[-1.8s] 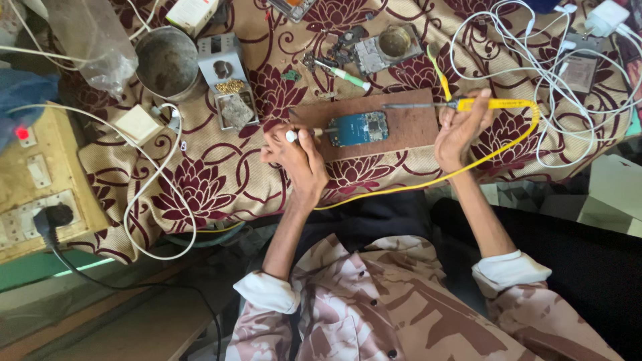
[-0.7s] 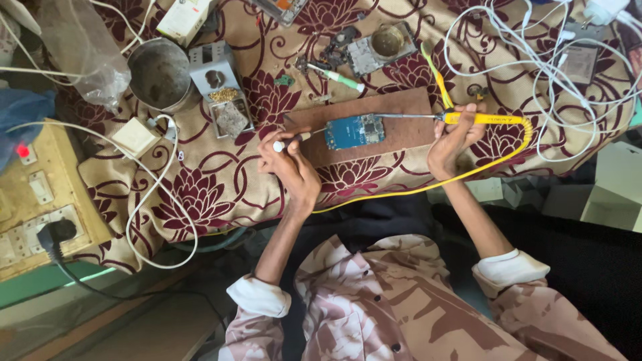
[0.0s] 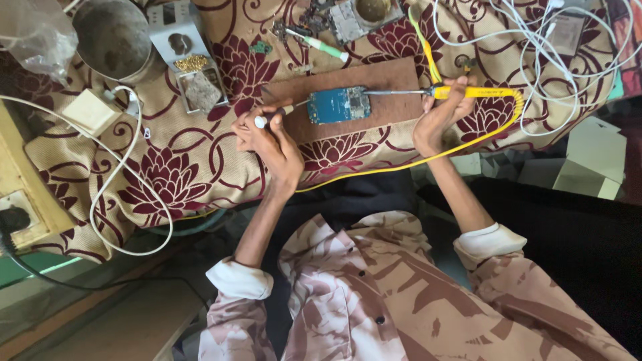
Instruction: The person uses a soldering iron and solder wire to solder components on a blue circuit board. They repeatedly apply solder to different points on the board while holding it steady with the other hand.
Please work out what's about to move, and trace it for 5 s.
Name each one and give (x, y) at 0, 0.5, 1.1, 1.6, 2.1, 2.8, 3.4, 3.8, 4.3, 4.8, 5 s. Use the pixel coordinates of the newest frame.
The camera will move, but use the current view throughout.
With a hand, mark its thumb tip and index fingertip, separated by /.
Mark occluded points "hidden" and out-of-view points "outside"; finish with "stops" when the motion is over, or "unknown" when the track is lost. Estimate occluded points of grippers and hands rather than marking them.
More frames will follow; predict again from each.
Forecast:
yellow soldering iron: (442, 92) (433, 93) (429, 95) (429, 96) (428, 97) (420, 81) (420, 82) (416, 84) (413, 74) (437, 90) (438, 90)
left hand: (277, 117)/(274, 111) (277, 121)/(277, 114) (274, 121)/(275, 113) (275, 124)/(275, 115) (278, 124)/(276, 115) (284, 128)/(280, 114) (284, 125)/(283, 115) (287, 125)/(284, 116) (289, 130)/(285, 116) (284, 129)/(282, 115) (283, 125)/(281, 116)
right hand: (465, 82)/(453, 83) (453, 79)/(442, 89) (450, 82)/(440, 89) (448, 83)/(439, 90) (444, 81)/(440, 92) (413, 60)/(420, 81) (420, 64)/(424, 84) (409, 68)/(415, 87) (399, 56)/(407, 82) (457, 76)/(444, 83) (464, 77)/(449, 80)

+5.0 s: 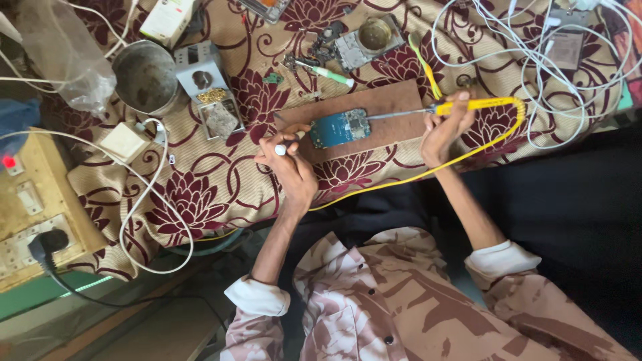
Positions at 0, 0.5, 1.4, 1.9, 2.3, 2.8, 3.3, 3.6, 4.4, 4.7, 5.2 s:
yellow soldering iron: (444, 108) (437, 116) (427, 120) (426, 120) (428, 121) (423, 125) (412, 136) (413, 123) (416, 124) (417, 123) (431, 52)
right hand: (469, 95)/(455, 98) (460, 103)/(444, 108) (442, 104)/(434, 113) (441, 103)/(434, 112) (444, 107)/(434, 115) (437, 110)/(433, 120) (407, 123)/(417, 138) (397, 110)/(413, 128) (407, 108)/(421, 130) (414, 110)/(424, 130) (426, 43)/(431, 51)

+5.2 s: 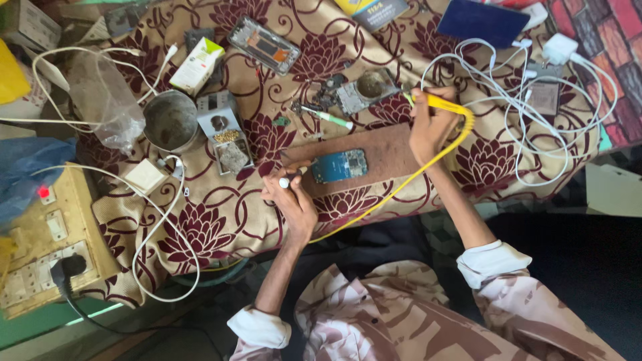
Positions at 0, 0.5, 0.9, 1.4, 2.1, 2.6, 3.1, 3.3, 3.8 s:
yellow soldering iron: (423, 98) (416, 86) (408, 79) (427, 116) (433, 152) (427, 154) (427, 154) (427, 154) (427, 147)
right hand: (418, 91)/(423, 98) (410, 75)/(418, 90) (400, 70)/(407, 83) (432, 120)/(431, 112) (453, 138)/(436, 145) (444, 139)/(430, 149) (445, 137)/(432, 146) (443, 139)/(432, 148) (440, 131)/(432, 142)

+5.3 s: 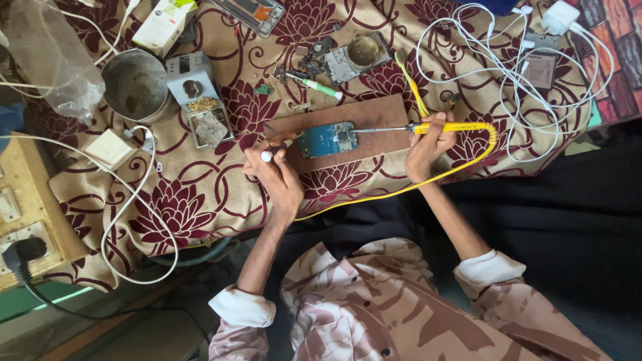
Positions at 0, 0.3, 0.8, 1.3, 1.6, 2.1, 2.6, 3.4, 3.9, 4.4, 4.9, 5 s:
yellow soldering iron: (422, 128) (419, 129) (418, 128) (409, 113) (404, 116) (414, 116) (414, 61) (396, 47) (428, 71) (424, 120) (421, 132) (417, 133)
right hand: (443, 114)/(427, 123) (437, 115)/(422, 125) (434, 115)/(423, 127) (406, 100)/(407, 112) (397, 101)/(409, 121) (420, 101)/(420, 118) (408, 53)/(408, 59) (387, 30)/(393, 48) (428, 62)/(429, 62) (439, 107)/(426, 110) (433, 122)/(423, 124) (429, 123)/(421, 125)

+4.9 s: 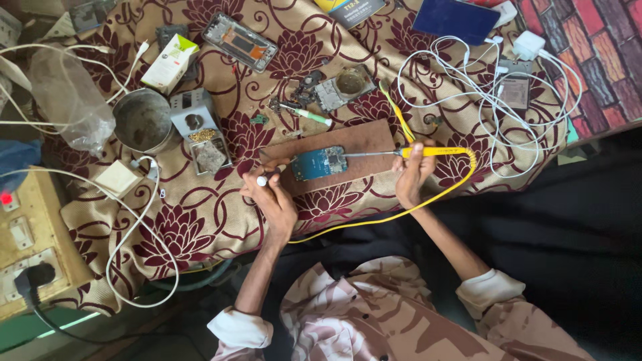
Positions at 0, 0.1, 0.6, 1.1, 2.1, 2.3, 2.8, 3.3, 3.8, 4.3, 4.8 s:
left hand: (273, 176)/(274, 170) (271, 177)/(270, 168) (275, 176)/(274, 171) (275, 178)/(273, 174) (270, 175)/(271, 168) (269, 176)/(267, 171) (271, 173)/(272, 172) (272, 174)/(273, 171) (272, 176)/(272, 173) (271, 175)/(271, 171) (273, 181)/(257, 170)
right hand: (421, 143)/(413, 145) (418, 144)/(411, 146) (417, 148)/(412, 150) (416, 150)/(411, 152) (407, 142)/(404, 145) (405, 142)/(399, 147) (405, 145)/(401, 150) (410, 148)/(404, 151) (413, 152)/(416, 144) (410, 149)/(414, 147) (414, 150)/(415, 149)

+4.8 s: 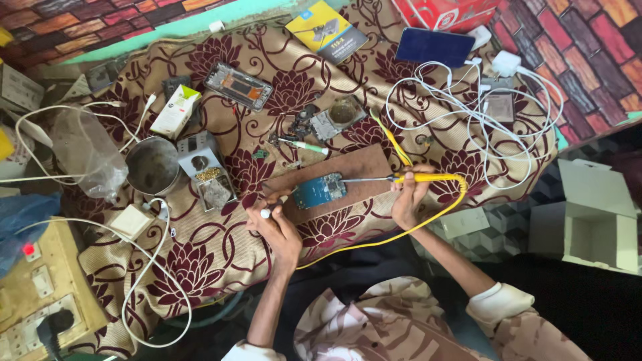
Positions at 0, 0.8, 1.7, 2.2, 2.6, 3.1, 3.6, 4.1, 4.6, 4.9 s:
yellow soldering iron: (404, 178) (402, 181) (403, 179) (396, 114) (386, 106) (376, 99) (405, 117) (410, 165) (405, 171) (404, 172)
left hand: (277, 210)/(261, 201) (273, 207)/(275, 207) stops
right hand: (411, 169)/(413, 168) (408, 176)/(413, 173) (408, 171)/(413, 171) (394, 106)/(399, 109) (377, 99)/(384, 102) (368, 94)/(372, 97) (409, 110)/(402, 111) (422, 154)/(415, 156) (414, 162)/(415, 160) (411, 162)/(412, 163)

